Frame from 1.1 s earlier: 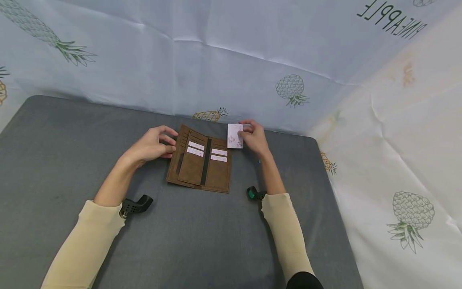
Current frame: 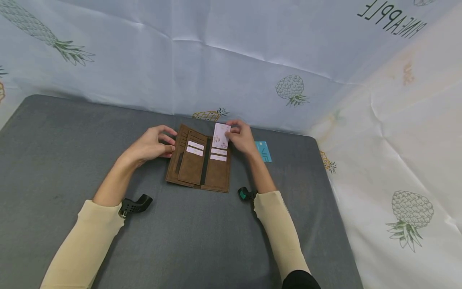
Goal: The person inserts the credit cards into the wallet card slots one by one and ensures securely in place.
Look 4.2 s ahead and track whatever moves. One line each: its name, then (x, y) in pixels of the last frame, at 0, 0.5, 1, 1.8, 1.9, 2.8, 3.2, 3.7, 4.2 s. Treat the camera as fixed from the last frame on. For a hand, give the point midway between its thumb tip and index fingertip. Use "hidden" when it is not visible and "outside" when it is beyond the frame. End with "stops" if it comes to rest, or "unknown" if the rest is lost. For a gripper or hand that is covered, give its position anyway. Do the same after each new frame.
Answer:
pink credit card: (221, 136) (221, 138) (220, 143) (220, 147) stops
blue credit card: (263, 152) (263, 152) (263, 152) (263, 152) (263, 152) (263, 152) (263, 152) (262, 151) (256, 145)
right hand: (225, 129) (226, 132) (224, 139) (223, 146) (223, 146) (259, 142) (264, 145) (265, 145) (259, 136)

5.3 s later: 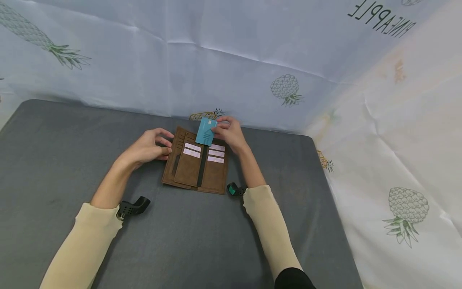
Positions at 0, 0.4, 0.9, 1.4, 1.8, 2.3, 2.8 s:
blue credit card: (206, 132) (199, 131) (197, 132) (197, 133) (196, 135) (194, 140) (193, 141)
right hand: (213, 124) (205, 124) (203, 124) (202, 127) (202, 130) (199, 138) (197, 141)

